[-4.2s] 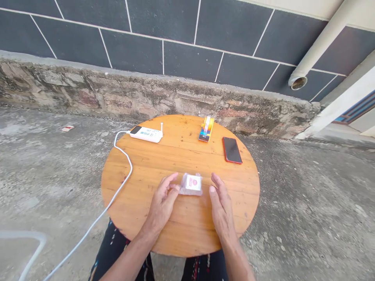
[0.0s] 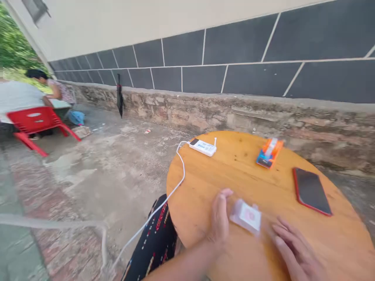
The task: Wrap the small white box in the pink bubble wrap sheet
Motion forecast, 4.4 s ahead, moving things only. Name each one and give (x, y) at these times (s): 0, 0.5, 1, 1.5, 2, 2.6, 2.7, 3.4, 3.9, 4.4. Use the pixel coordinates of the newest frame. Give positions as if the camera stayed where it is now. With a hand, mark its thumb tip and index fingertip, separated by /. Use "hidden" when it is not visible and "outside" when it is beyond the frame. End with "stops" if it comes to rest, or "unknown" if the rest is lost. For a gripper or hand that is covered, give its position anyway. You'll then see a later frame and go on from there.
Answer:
small white box with red logo: (250, 217) (250, 217) (250, 220) (249, 219) (254, 219) (255, 222) (254, 221) (246, 236) (247, 232) (246, 232)
pink bubble wrap sheet: (246, 217) (246, 217) (247, 218) (247, 218) (252, 218) (253, 217) (254, 216) (248, 220) (249, 219) (255, 223)
left hand: (223, 196)/(232, 194) (229, 182)/(236, 185) (233, 185)/(241, 190) (238, 189)/(245, 195) (249, 210)/(253, 199) (249, 219)/(250, 191) (251, 218)/(252, 192) (244, 194)/(245, 189) (245, 195)/(245, 199) (242, 194)/(241, 200)
right hand: (280, 244)/(274, 232) (280, 246)/(273, 235) (258, 222)/(253, 216) (260, 215)/(255, 218) (259, 204)/(258, 209) (267, 197)/(265, 203) (268, 195)/(266, 202) (266, 174)/(266, 179) (262, 183)/(265, 189) (281, 205)/(285, 217)

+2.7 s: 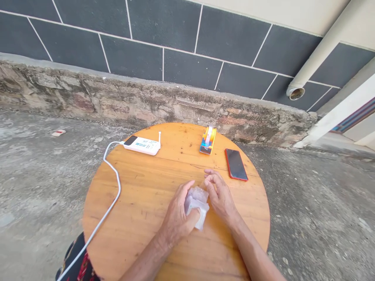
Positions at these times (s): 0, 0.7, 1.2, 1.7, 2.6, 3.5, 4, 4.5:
small white box with red logo: (198, 212) (191, 233) (192, 229) (191, 228) (200, 219) (194, 211) stops
pink bubble wrap sheet: (197, 206) (192, 214) (192, 213) (198, 214) (206, 205) (195, 195) (193, 198) (195, 217)
left hand: (195, 209)/(195, 181) (187, 187)/(189, 181) (189, 187)/(190, 191) (186, 188)/(186, 193) (188, 191)/(185, 196) (171, 190)/(171, 195) (171, 185)/(174, 177) (170, 218)/(175, 225)
right hand: (208, 180)/(206, 186) (205, 161)/(205, 165) (202, 171)/(205, 175) (217, 185)/(220, 195) (226, 181)/(229, 190) (223, 178)/(223, 187) (214, 194)/(206, 187) (211, 271)/(208, 278)

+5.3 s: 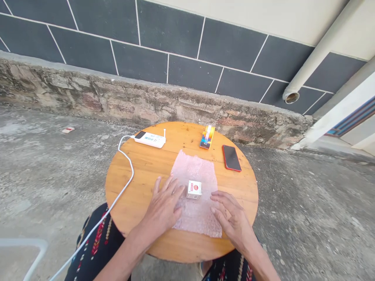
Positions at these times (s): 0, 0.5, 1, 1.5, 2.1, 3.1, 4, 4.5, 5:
small white box with red logo: (194, 190) (194, 190) (194, 189) (220, 183) (238, 183) stops
left hand: (177, 204)/(186, 190) (178, 210)/(181, 185) (177, 209)/(180, 185) (176, 208)/(180, 186) (175, 209)/(180, 185) (180, 211)/(185, 193) (178, 213)/(182, 190) (177, 213)/(181, 191) (167, 221)/(174, 204)
right hand: (215, 208)/(210, 200) (197, 200)/(195, 178) (198, 199)/(197, 179) (222, 190)/(222, 177) (227, 198)/(225, 186) (201, 205)/(204, 186) (196, 205)/(192, 191) (206, 229)/(201, 214) (231, 248)/(228, 238)

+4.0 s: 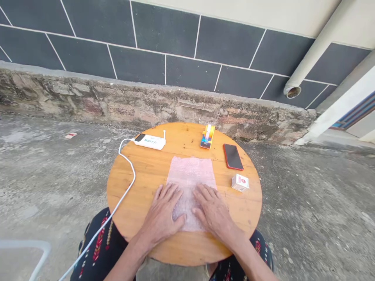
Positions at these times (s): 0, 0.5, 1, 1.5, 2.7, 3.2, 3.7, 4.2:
small white box with red logo: (240, 183) (240, 183) (240, 183) (240, 183) (228, 187) (193, 188) stops
left hand: (181, 215)/(184, 191) (179, 215)/(183, 192) (170, 224)/(176, 206) (169, 230)/(174, 218) stops
right hand: (199, 207)/(194, 192) (210, 231)/(204, 215) (236, 250)/(232, 240) (213, 246)/(207, 238) (231, 192)/(232, 178) (198, 195)/(196, 180) (197, 196)/(195, 181) (201, 197)/(201, 178)

